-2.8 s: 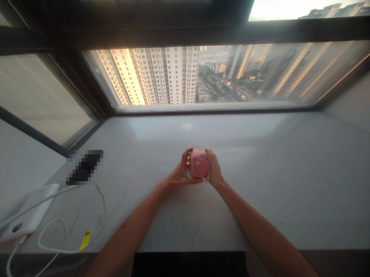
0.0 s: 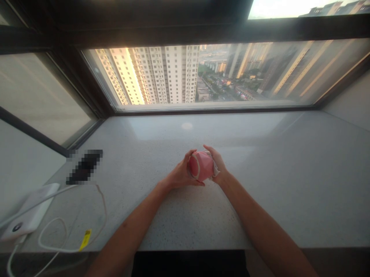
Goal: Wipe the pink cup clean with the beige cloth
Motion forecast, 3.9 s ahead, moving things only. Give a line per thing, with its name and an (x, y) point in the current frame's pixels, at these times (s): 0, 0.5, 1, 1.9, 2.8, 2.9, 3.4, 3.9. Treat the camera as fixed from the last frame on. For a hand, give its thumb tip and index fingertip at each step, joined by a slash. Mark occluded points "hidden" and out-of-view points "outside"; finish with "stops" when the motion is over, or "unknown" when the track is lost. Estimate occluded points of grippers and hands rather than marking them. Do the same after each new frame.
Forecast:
beige cloth: (215, 170) (214, 170) (214, 170) (208, 174) (207, 167) (207, 166) (215, 169) hidden
left hand: (204, 189)/(195, 150) (204, 189)/(195, 151) (204, 189)/(194, 150) (200, 185)/(195, 154) (186, 167)/(199, 167) (186, 167)/(200, 164) (203, 186)/(191, 145) (203, 185)/(194, 149)
right hand: (204, 146)/(203, 156) (203, 145)/(202, 156) (204, 144)/(200, 157) (204, 149)/(202, 160) (190, 168)/(203, 177) (191, 167)/(203, 176) (204, 145)/(204, 153) unknown

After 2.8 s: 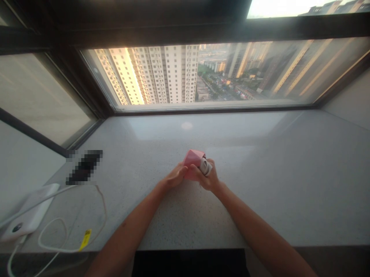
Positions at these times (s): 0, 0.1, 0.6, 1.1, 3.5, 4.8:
pink cup: (194, 164) (194, 163) (201, 160) (200, 163) (199, 163) (195, 162)
beige cloth: (206, 166) (206, 166) (214, 169) hidden (212, 170) hidden
left hand: (185, 166)/(199, 166) (186, 167)/(200, 164) (202, 186)/(190, 145) (203, 184)/(194, 148) (202, 183)/(192, 145) (199, 174)/(194, 151)
right hand: (189, 167)/(202, 177) (190, 166)/(202, 175) (204, 145)/(203, 153) unknown

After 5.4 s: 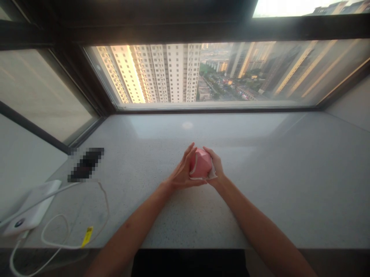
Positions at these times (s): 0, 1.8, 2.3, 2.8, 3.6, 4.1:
pink cup: (201, 163) (198, 166) (194, 166) (198, 164) (199, 163) (196, 165)
beige cloth: hidden (206, 179) (204, 168) (207, 177) (207, 178) (203, 179)
left hand: (205, 186)/(196, 148) (194, 169)/(196, 152) (187, 160)/(195, 150) (195, 170)/(196, 149) (196, 173)/(195, 148) (194, 169)/(198, 152)

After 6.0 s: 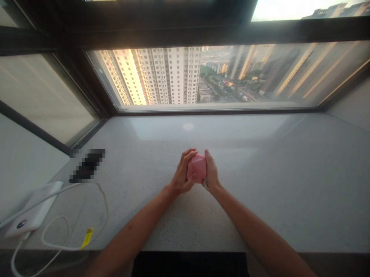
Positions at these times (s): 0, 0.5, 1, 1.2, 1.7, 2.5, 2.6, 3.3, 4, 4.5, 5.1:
beige cloth: (205, 182) (211, 178) (205, 182) (210, 179) (204, 180) (230, 148) (232, 145) (201, 150) (201, 151) (202, 155) (203, 159)
left hand: (198, 178)/(196, 152) (206, 185)/(202, 155) (198, 174)/(197, 153) (206, 185)/(202, 156) (196, 170)/(195, 148) (182, 150)/(197, 154) (182, 150)/(196, 154) (194, 158)/(201, 158) (201, 165)/(201, 160) (195, 161)/(196, 154) (205, 174)/(199, 154)
right hand: (207, 149)/(203, 160) (205, 149)/(199, 159) (207, 150)/(201, 159) (205, 149)/(198, 159) (206, 150)/(202, 160) (247, 148)/(233, 148) (247, 148)/(236, 145) (208, 152)/(199, 157) (210, 152)/(202, 157) unknown

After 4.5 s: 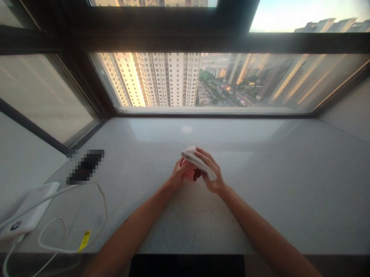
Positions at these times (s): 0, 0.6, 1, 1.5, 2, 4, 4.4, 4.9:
beige cloth: (201, 157) (202, 161) (198, 162) (206, 158) (196, 165) (201, 162) (204, 159) (200, 162)
left hand: (194, 163)/(195, 157) (203, 176)/(198, 157) (200, 173)/(195, 157) (199, 173)/(197, 160) (198, 173)/(197, 165) (216, 251)/(218, 218) (199, 175)/(189, 157) (200, 177)/(196, 166)

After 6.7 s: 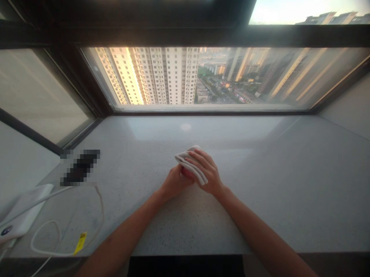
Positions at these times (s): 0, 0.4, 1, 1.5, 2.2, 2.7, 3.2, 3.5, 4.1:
beige cloth: (192, 164) (200, 158) (197, 161) (190, 167) (194, 163) (200, 161) (203, 158) (195, 165) (196, 164)
right hand: (193, 170)/(187, 158) (201, 165)/(194, 152) (199, 168)/(192, 154) (190, 177)/(183, 165) (193, 172)/(186, 162) (200, 165)/(194, 154) (201, 162)/(195, 154) (197, 168)/(190, 157) (197, 168)/(190, 157)

